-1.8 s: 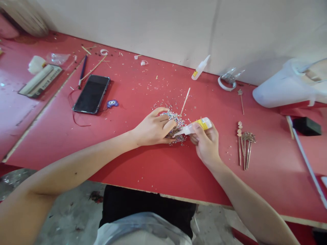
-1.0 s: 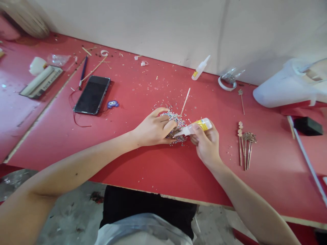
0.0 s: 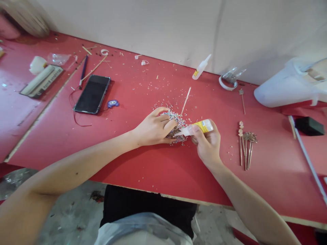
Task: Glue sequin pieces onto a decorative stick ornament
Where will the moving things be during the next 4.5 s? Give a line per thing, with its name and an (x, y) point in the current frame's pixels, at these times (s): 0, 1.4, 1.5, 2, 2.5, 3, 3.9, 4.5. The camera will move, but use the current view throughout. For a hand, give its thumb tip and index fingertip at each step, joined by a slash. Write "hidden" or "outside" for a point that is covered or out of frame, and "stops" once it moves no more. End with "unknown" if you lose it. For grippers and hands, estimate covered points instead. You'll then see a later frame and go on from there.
white glue bottle with yellow label: (198, 128) (198, 133) (199, 133) (198, 132) (199, 133) (200, 132) (212, 115) (202, 128)
thin wooden stick: (185, 103) (185, 102) (185, 102) (185, 102) (185, 103) (185, 102) (183, 102) (178, 100)
metal hairpin stick ornament: (175, 132) (176, 131) (177, 131) (177, 131) (177, 131) (177, 130) (185, 131) (182, 130)
right hand: (194, 126)/(199, 131) (190, 132)/(197, 134) (191, 131)/(198, 133) (190, 132)/(197, 133) (190, 132)/(197, 133) (193, 131)/(199, 132) (203, 120)/(212, 112) (200, 128)/(199, 125)

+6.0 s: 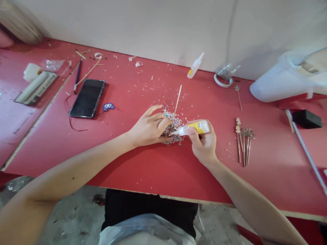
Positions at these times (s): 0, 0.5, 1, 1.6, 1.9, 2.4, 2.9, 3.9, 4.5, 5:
white glue bottle with yellow label: (194, 129) (192, 129) (192, 129) (193, 127) (192, 126) (193, 127) (193, 128) (192, 131) (187, 140) (183, 147)
right hand: (188, 127)/(189, 126) (186, 129)/(187, 126) (186, 129)/(187, 127) (189, 125)/(189, 125) (190, 125)/(189, 124) (189, 125)/(189, 125) (188, 126)/(189, 125) (185, 131)/(187, 127) (177, 140)/(182, 132) (174, 146)/(176, 139)

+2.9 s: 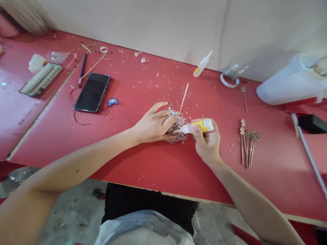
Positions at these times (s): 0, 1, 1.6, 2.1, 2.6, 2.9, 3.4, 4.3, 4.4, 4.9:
white glue bottle with yellow label: (198, 127) (197, 130) (192, 139) (187, 145) (190, 147) (202, 114) (192, 121) stops
thin wooden stick: (183, 99) (184, 99) (183, 100) (183, 100) (182, 101) (183, 100) (184, 98) (183, 92) stops
metal hairpin stick ornament: (174, 128) (175, 128) (178, 127) (181, 129) (184, 130) (184, 130) (183, 128) (181, 129) stops
right hand: (193, 125)/(194, 124) (189, 130)/(192, 126) (181, 138)/(187, 131) (178, 144)/(181, 137) (182, 145)/(185, 146) (196, 121)/(205, 112) (189, 124)/(189, 119) (187, 133)/(184, 131) (186, 133)/(183, 131) (185, 135)/(180, 133)

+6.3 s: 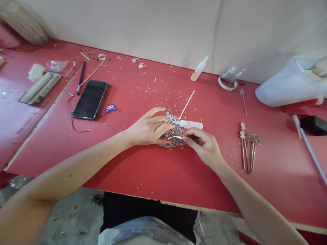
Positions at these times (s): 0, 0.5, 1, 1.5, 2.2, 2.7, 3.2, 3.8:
thin wooden stick: (186, 107) (185, 107) (182, 106) (183, 106) (177, 100) (175, 99) (173, 100) (173, 106)
left hand: (172, 143)/(173, 130) (173, 143)/(173, 128) (173, 142)/(171, 128) (173, 141)/(172, 129) (173, 138)/(170, 126) (174, 137)/(170, 127) (175, 140)/(171, 126) (182, 147)/(174, 129)

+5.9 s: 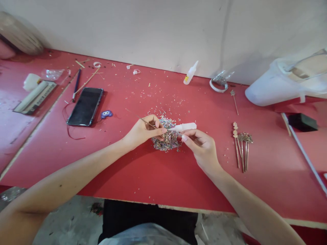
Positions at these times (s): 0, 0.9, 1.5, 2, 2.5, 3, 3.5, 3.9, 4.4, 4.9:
thin wooden stick: (150, 125) (141, 124) (143, 126) (144, 127) (144, 127) (144, 128) (143, 126) (144, 129) (146, 146) (148, 166)
metal hairpin stick ornament: (175, 137) (176, 133) (175, 133) (175, 133) (175, 133) (175, 133) (188, 128) (176, 134) (174, 134) (171, 130)
left hand: (168, 131)/(157, 128) (168, 131)/(168, 127) (167, 130)/(166, 128) (166, 131)/(167, 128) (167, 132)/(167, 128) (166, 131)/(166, 128) (167, 129)/(166, 126) (169, 133)/(167, 129) (161, 128)/(164, 126) (163, 142)/(167, 130)
right hand: (182, 136)/(183, 138) (181, 136)/(183, 138) (180, 137)/(181, 140) (180, 137)/(181, 139) (179, 137)/(181, 139) (179, 137)/(180, 139) (190, 130)/(189, 133) (178, 136)/(177, 140) (176, 135)/(178, 138) (178, 128)/(171, 134)

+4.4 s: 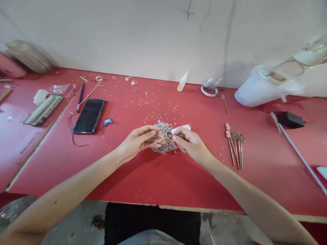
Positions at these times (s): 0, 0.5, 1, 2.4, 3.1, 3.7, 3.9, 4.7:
thin wooden stick: (145, 149) (147, 167) (150, 167) (151, 169) stops
metal hairpin stick ornament: (170, 136) (167, 133) (166, 140) stops
left hand: (157, 131)/(161, 130) (160, 144)/(163, 133) stops
right hand: (172, 137)/(174, 140) (173, 131)/(168, 137) (169, 144)/(169, 146) stops

